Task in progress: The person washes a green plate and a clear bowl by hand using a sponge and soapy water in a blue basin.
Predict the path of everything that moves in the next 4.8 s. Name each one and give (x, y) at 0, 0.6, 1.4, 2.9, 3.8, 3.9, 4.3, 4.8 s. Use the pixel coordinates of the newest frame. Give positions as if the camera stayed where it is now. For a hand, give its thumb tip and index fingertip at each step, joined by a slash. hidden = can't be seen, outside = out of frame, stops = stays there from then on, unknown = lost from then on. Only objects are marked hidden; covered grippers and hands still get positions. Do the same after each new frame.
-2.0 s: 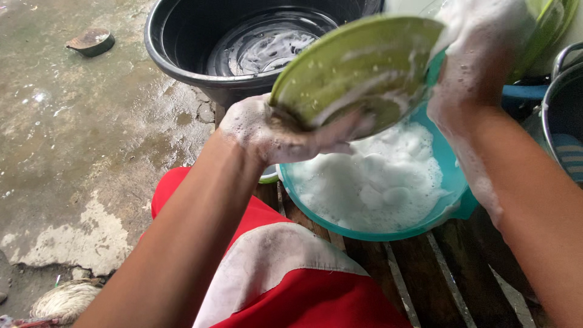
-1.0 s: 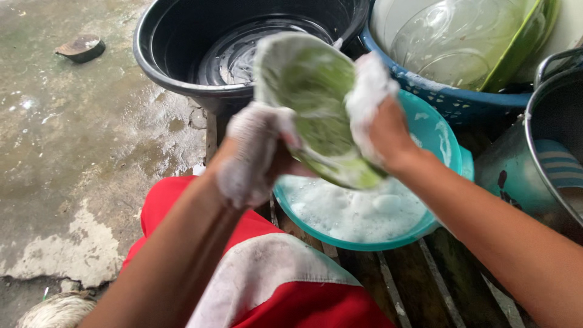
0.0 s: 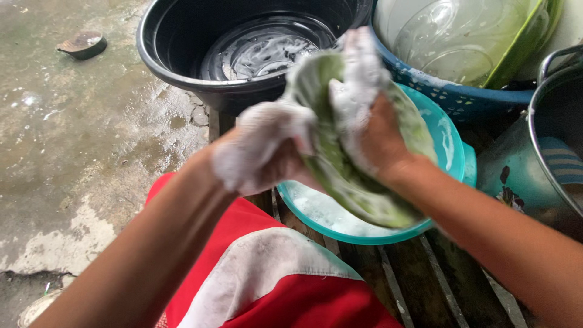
green plate: (355, 141) (345, 115) (365, 122) (336, 97) (365, 134) (357, 127) (378, 59) (334, 57)
green soapy sponge: hidden hidden hidden hidden (331, 139) (338, 132) (372, 103) (419, 62)
left hand: (301, 145)/(320, 130) (286, 123)/(292, 120) (314, 126)/(324, 113) (293, 121)/(303, 110) (304, 112)/(322, 100) (285, 73)/(324, 90) (279, 41)/(309, 75) (241, 17)/(263, 15)
right hand: (336, 104)/(332, 62) (323, 118)/(314, 67) (355, 75)/(367, 26) (328, 108)/(322, 82) (317, 115)/(313, 89) (316, 152)/(303, 96) (363, 47)/(358, 7) (403, 62)/(394, 63)

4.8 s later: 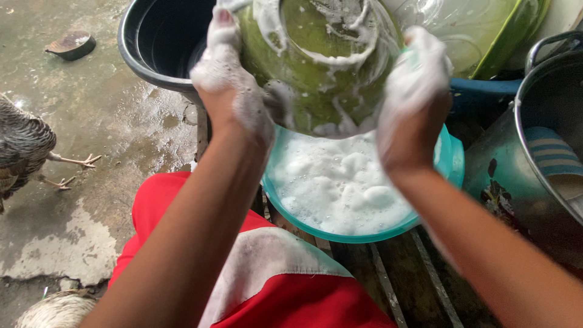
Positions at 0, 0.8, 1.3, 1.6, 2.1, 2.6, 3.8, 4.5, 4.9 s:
green plate: (321, 55) (330, 120) (320, 129) (330, 121) (318, 114) (307, 151) (340, 84) (344, 161) (276, 101)
green soapy sponge: (408, 58) hidden hidden (363, 21) hidden hidden (425, 54) (303, 102) (331, 119)
left hand: (221, 14)/(245, 12) (299, 65)/(313, 52) (318, 77)/(329, 87) (317, 62)/(330, 62) (303, 53)/(320, 56) (318, 75)/(331, 61) (260, 115)/(306, 113) (296, 138)/(322, 134) (238, 92)/(256, 107)
right hand: (392, 59)/(383, 60) (334, 13)/(328, 19) (323, 7)/(316, 11) (337, 22)/(329, 29) (305, 45)/(299, 53) (368, 32)/(360, 40) (447, 9)/(430, 8) (287, 89)/(295, 99) (324, 118)/(324, 114)

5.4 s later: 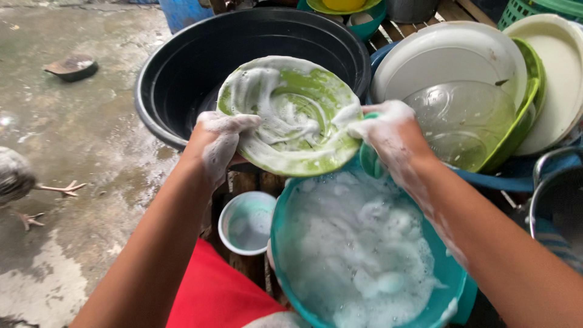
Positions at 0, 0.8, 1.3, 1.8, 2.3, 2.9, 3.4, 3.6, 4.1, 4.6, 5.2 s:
green plate: (290, 116) (269, 117) (273, 113) stops
clear glass bowl: (457, 123) (457, 123) (457, 123) (457, 123) (457, 123) (462, 110) (465, 78) (446, 76) (407, 96) (354, 182) (375, 224)
green soapy sponge: (371, 148) (359, 90) (400, 173) (428, 215) (436, 178) (439, 182) (448, 177) (453, 185) (409, 235) (396, 199) (377, 146)
left hand: (254, 117)/(258, 115) (230, 121)/(232, 120) (338, 85)/(339, 75) (457, 70)/(425, 81) (469, 69)/(426, 92) (439, 85)/(428, 87) (427, 31)/(411, 71) (392, 47)/(383, 82) (339, 41)/(339, 80) (351, 110)/(343, 145) (378, 177)/(386, 145)
right hand: (349, 130)/(348, 117) (344, 85)/(345, 76) (382, 148)/(383, 146) (406, 185)/(404, 186) (439, 131)/(429, 132) (455, 134)/(443, 137) (466, 126)/(451, 128) (468, 130)/(455, 134) (403, 196)/(395, 189) (396, 264)/(403, 261) (392, 146)/(392, 139)

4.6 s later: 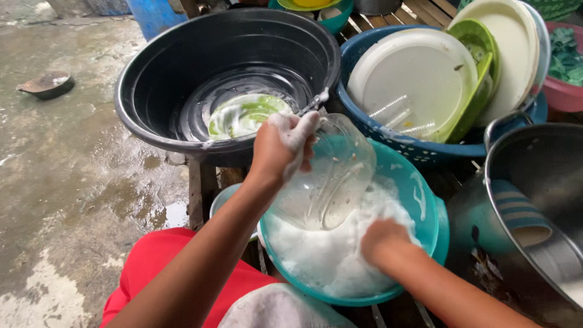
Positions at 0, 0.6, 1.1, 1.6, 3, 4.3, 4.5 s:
clear glass bowl: (321, 173) (341, 209) (344, 218) (347, 210) (334, 204) (326, 174) (324, 174)
green soapy sponge: (364, 189) (343, 143) (379, 150) (400, 151) hidden hidden (373, 157)
left hand: (317, 113)/(313, 143) (343, 169)/(349, 142) (338, 188)/(347, 184) (290, 146)/(295, 148) (285, 139)/(290, 155) (263, 139)/(286, 155) (244, 138)/(275, 150)
right hand: (371, 249)/(378, 247) (356, 142)/(356, 137) (366, 145)/(362, 137) (374, 141)/(369, 151) (348, 158)/(345, 164) (331, 154)/(328, 151) (372, 172)/(375, 177)

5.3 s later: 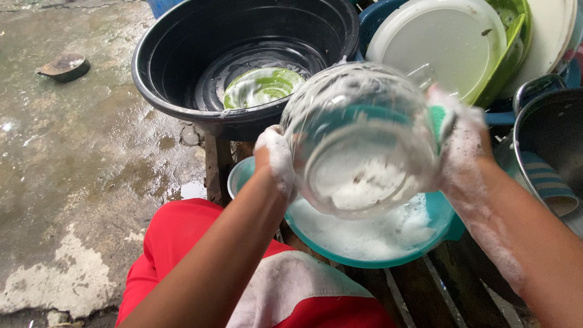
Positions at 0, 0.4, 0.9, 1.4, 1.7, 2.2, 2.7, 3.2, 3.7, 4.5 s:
clear glass bowl: (360, 141) (378, 165) (335, 169) (363, 186) (359, 183) (362, 184) (357, 160) (367, 161) (357, 161) (355, 166)
green soapy sponge: (437, 124) (475, 136) (375, 186) (333, 181) hidden hidden hidden hidden hidden (343, 187)
left hand: (280, 129)/(301, 128) (297, 125)/(343, 135) (338, 131)/(321, 106) (339, 137)/(342, 135) (338, 154)/(338, 154) (330, 151)/(336, 159) (343, 146)/(338, 137) (347, 121)/(349, 131) (329, 127)/(324, 140) (302, 130)/(309, 146)
right hand: (439, 85)/(419, 90) (459, 111)/(443, 108) (373, 190)/(394, 178) (330, 169)/(320, 164) (339, 168)/(333, 150) (314, 186)/(311, 164) (329, 202)/(332, 185) (323, 200)/(334, 196) (316, 198)/(325, 190) (347, 193)/(348, 177)

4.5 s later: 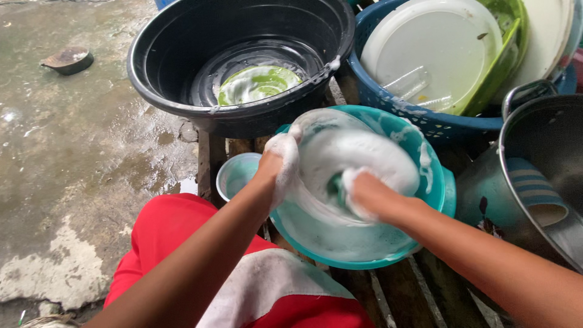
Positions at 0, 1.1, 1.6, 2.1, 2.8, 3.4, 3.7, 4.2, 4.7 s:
clear glass bowl: (351, 166) (342, 168) (350, 168) (358, 166) (334, 142) (345, 139) (340, 148) (351, 156) (343, 151)
green soapy sponge: (339, 187) (350, 195) (316, 168) (320, 176) (326, 187) (334, 172) (325, 189) hidden hidden
left hand: (298, 129)/(306, 145) (300, 116)/(303, 137) (314, 115)/(316, 142) (319, 114)/(311, 132) (298, 110)/(305, 129) (319, 119)/(303, 136) (301, 98)/(319, 128) (311, 115)/(313, 134) (297, 116)/(320, 135)
right hand: (343, 193)/(345, 177) (352, 190)/(352, 169) (315, 203)/(304, 169) (312, 194)/(312, 179) (333, 202)/(317, 190) (307, 189)/(305, 184) (335, 216)/(313, 183) (314, 200)/(304, 170) (315, 209)/(302, 179)

